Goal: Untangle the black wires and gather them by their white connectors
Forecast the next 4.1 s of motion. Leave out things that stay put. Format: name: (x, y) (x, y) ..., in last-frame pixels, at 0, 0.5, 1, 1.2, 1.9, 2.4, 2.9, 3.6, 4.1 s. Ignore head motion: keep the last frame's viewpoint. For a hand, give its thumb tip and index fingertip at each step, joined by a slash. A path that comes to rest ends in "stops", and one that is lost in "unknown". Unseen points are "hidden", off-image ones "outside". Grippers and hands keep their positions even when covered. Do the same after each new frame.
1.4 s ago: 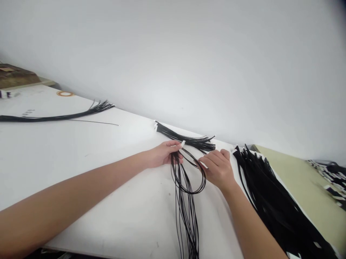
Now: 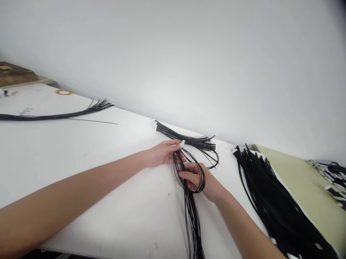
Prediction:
right hand: (180, 174)/(183, 178) (181, 172)/(184, 172) (184, 174)/(189, 172) (188, 170)/(191, 167) (197, 156)/(197, 157) (197, 154)/(198, 154) (202, 162)/(200, 148) (204, 153)/(205, 143) (207, 149)/(208, 142)

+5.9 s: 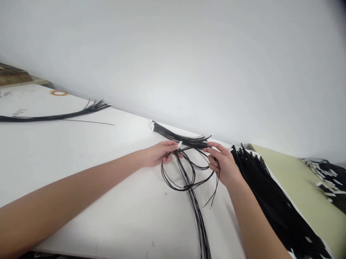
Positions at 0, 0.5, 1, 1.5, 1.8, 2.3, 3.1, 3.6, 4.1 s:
looped black wire bundle with white connectors: (186, 173) (186, 174) (188, 170) (186, 165) (186, 166) (187, 172) (183, 183) (179, 178) (180, 177)
left hand: (181, 146)/(177, 147) (180, 147)/(178, 147) (179, 143)/(178, 145) (177, 140)/(176, 142) (177, 140)/(174, 141) (180, 144)/(177, 147) (184, 150)/(181, 153) stops
right hand: (208, 148)/(209, 145) (211, 151)/(208, 149) (207, 157)/(201, 158) (196, 174)/(194, 176) (184, 181)/(183, 191) (183, 160)/(182, 165) (184, 161)/(180, 170) (192, 156)/(187, 170) (188, 163)/(190, 175)

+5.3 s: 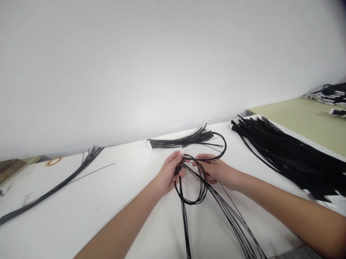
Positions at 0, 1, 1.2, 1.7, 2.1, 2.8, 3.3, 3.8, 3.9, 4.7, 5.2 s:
looped black wire bundle with white connectors: (195, 181) (195, 178) (194, 175) (198, 181) (200, 191) (196, 187) (195, 181) (194, 182) (194, 182) (195, 182) (199, 187)
left hand: (184, 153)/(182, 158) (182, 151)/(178, 155) (180, 150)/(177, 155) (184, 154)/(181, 160) (191, 160)/(189, 164) (188, 154)/(190, 162) (180, 149)/(184, 157) (177, 148)/(182, 156) (177, 148)/(182, 156) (178, 148)/(183, 156) (187, 153)/(191, 161)
right hand: (192, 162)/(198, 167) (198, 152)/(205, 164) (205, 153)/(206, 162) (226, 130)/(221, 126) (206, 142)/(205, 152) (206, 150)/(200, 143) (206, 149)/(208, 155) (209, 152)/(215, 158) (209, 152)/(216, 159) (208, 150)/(211, 156) (202, 156)/(204, 158)

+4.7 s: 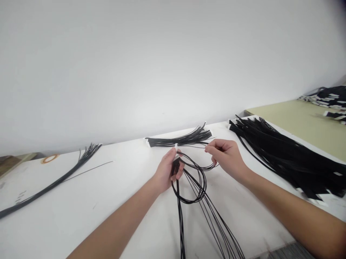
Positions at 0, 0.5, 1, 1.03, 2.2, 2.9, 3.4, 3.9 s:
looped black wire bundle with white connectors: (192, 181) (196, 185) (197, 189) (197, 189) (192, 182) (195, 184) (194, 184) (196, 181)
left hand: (176, 147)/(181, 155) (185, 151)/(188, 160) (187, 155)/(190, 165) (187, 155)/(190, 165) (180, 149)/(185, 157) stops
right hand: (206, 149)/(208, 154) (200, 155)/(201, 157) (201, 157)/(202, 163) (201, 157)/(202, 163) (194, 169)/(198, 170) (193, 171)/(191, 175) (195, 169)/(190, 173) (207, 145)/(205, 145)

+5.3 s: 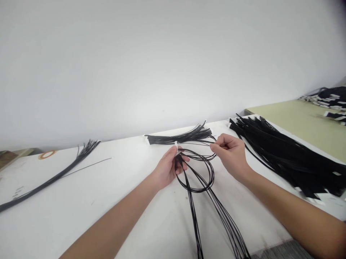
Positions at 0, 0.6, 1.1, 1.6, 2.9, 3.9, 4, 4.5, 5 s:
looped black wire bundle with white connectors: (196, 174) (196, 175) (196, 175) (198, 186) (189, 176) (193, 175) (194, 174) (195, 176) (194, 177)
left hand: (177, 145)/(181, 150) (178, 146)/(182, 150) (179, 146)/(183, 151) (188, 152)/(191, 161) (175, 145)/(180, 152) (179, 148)/(184, 154) stops
right hand: (212, 148)/(220, 151) (211, 148)/(219, 151) (207, 143)/(208, 147) (198, 154)/(197, 156) (195, 160)/(198, 165) (193, 161)/(191, 162) (195, 160)/(191, 160) (214, 129)/(214, 129) (221, 127)/(221, 126)

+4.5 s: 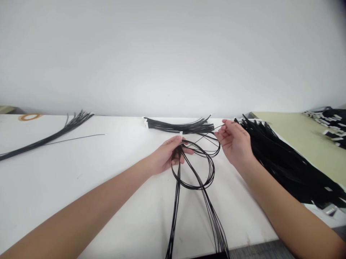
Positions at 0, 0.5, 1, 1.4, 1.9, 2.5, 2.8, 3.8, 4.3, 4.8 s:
looped black wire bundle with white connectors: (194, 168) (194, 169) (193, 169) (192, 170) (191, 171) (191, 171) (191, 170) (194, 177) (195, 184) (195, 184)
left hand: (183, 136)/(185, 144) (183, 137)/(186, 144) (182, 135)/(186, 144) (182, 134)/(186, 144) (182, 134)/(186, 145) (181, 134)/(185, 144) (181, 133)/(185, 143) (188, 139)/(192, 149) (192, 144)/(193, 155) (190, 144)/(194, 155)
right hand: (225, 123)/(224, 123) (237, 122)/(235, 121) (210, 142)/(210, 144) (209, 143)/(209, 144) (209, 143)/(208, 145) (208, 144)/(207, 147) (207, 144)/(206, 148) (204, 148)/(201, 145) (202, 151)/(199, 150) (201, 150)/(199, 148)

